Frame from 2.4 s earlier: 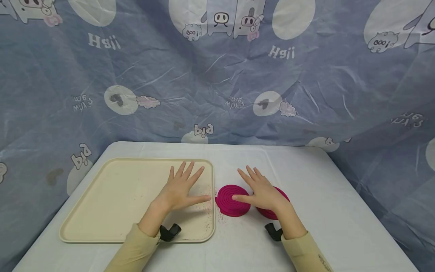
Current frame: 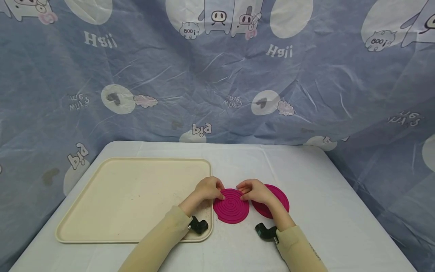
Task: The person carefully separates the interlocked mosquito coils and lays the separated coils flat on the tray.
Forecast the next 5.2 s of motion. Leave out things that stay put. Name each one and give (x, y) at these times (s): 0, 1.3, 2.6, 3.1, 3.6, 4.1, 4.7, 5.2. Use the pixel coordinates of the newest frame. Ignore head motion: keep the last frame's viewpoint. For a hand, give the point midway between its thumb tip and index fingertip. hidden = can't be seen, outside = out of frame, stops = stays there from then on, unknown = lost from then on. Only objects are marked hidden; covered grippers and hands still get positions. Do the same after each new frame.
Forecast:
magenta spiral mosquito coil: (231, 206) (231, 205) (223, 177) (225, 176) (225, 174) stops
magenta spiral mosquito coil: (232, 206) (232, 206) (224, 178) (225, 177) (225, 174) stops
left hand: (229, 195) (229, 194) (216, 168) (223, 173) (225, 172) stops
right hand: (244, 194) (242, 192) (237, 176) (237, 173) (236, 170) stops

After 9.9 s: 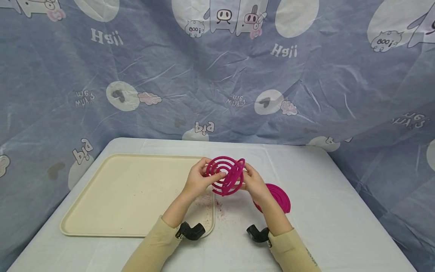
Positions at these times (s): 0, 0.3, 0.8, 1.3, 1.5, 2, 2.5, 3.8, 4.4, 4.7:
magenta spiral mosquito coil: (222, 175) (218, 170) (213, 170) (214, 173) (214, 168) (212, 158) (212, 174) (211, 164) (210, 180) (210, 169)
magenta spiral mosquito coil: (234, 176) (230, 173) (230, 177) (233, 178) (233, 174) (234, 165) (235, 181) (237, 166) (239, 180) (239, 170)
left hand: (225, 170) (220, 165) (212, 161) (215, 167) (215, 163) (212, 158) (216, 172) (213, 157) (217, 177) (215, 165)
right hand: (240, 166) (241, 169) (241, 173) (243, 176) (243, 173) (247, 164) (244, 177) (248, 164) (246, 178) (247, 167)

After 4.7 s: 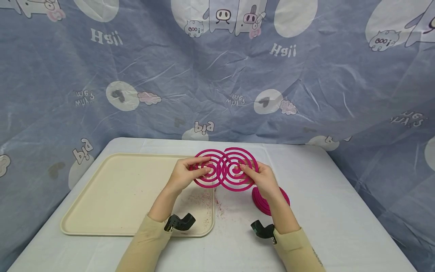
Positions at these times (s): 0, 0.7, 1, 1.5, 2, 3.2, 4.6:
magenta spiral mosquito coil: (209, 168) (208, 183) (208, 175) (206, 162) (207, 184) (212, 171) (208, 174)
magenta spiral mosquito coil: (239, 169) (237, 183) (236, 176) (236, 164) (235, 188) (242, 175) (242, 171)
left hand: (215, 164) (217, 175) (216, 167) (211, 155) (219, 176) (215, 160) (207, 160)
right hand: (246, 166) (245, 178) (244, 172) (245, 162) (241, 177) (251, 164) (256, 158)

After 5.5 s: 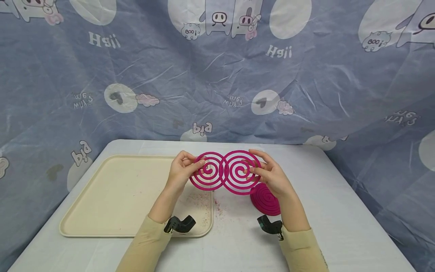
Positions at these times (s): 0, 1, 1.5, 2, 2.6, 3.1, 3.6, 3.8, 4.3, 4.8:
magenta spiral mosquito coil: (209, 171) (210, 166) (210, 178) (207, 161) (210, 166) (209, 165) (211, 172) (210, 172) (206, 162) (203, 158)
magenta spiral mosquito coil: (241, 172) (239, 164) (240, 174) (239, 161) (241, 162) (243, 161) (245, 165) (245, 163) (243, 158) (247, 155)
left hand: (204, 160) (207, 161) (213, 171) (206, 157) (210, 166) (210, 161) (209, 162) (209, 167) (202, 160) (199, 156)
right hand: (256, 160) (254, 160) (252, 163) (254, 156) (256, 157) (256, 156) (260, 155) (262, 155) (263, 154) (267, 152)

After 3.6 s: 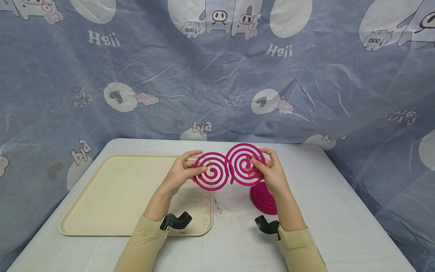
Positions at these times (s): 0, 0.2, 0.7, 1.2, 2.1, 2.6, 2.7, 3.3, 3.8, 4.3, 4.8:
magenta spiral mosquito coil: (211, 171) (211, 171) (206, 162) (203, 157) (190, 157) (180, 159) (179, 160) (168, 161) (158, 160) (156, 167) (157, 167)
magenta spiral mosquito coil: (245, 164) (245, 162) (244, 157) (247, 154) (234, 159) (224, 166) (220, 166) (207, 163) (196, 164) (192, 170) (189, 170)
left hand: (209, 162) (209, 166) (202, 159) (199, 155) (184, 151) (174, 154) (173, 155) (163, 155) (153, 155) (153, 160) (152, 163)
right hand: (261, 154) (262, 154) (263, 153) (268, 151) (258, 153) (243, 159) (240, 163) (226, 159) (214, 158) (207, 163) (206, 165)

